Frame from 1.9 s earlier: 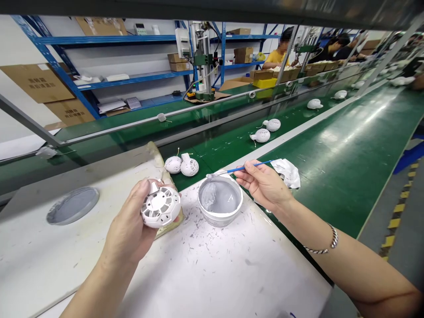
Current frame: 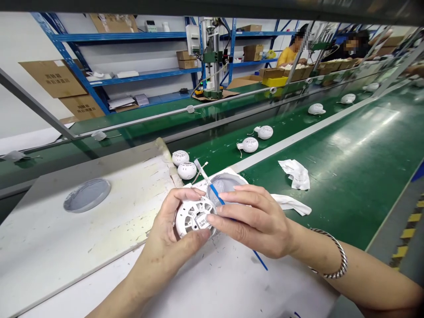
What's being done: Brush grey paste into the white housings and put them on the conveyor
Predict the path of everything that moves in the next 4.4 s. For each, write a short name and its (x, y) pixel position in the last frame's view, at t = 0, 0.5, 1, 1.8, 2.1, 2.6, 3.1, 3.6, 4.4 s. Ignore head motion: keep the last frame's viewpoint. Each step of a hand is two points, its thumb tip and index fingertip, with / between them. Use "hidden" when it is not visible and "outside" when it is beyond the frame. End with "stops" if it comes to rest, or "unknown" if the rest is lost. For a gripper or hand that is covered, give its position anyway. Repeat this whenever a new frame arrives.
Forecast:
blue-handled brush: (229, 213) (269, 183) (263, 176) (257, 166) (257, 167) (262, 163) (263, 164) (264, 162) (240, 165)
white round vented housing: (187, 170) (187, 170) (187, 170) (183, 155) (167, 170) (167, 178) (160, 178) (163, 178) (177, 214)
right hand: (231, 222)/(212, 225) (256, 182)/(245, 176) (250, 179)/(247, 180) (252, 163)/(254, 166) (252, 165)/(254, 167) (260, 159)/(260, 162) (261, 159)/(262, 162) (261, 160)/(262, 163) (241, 157)/(245, 162)

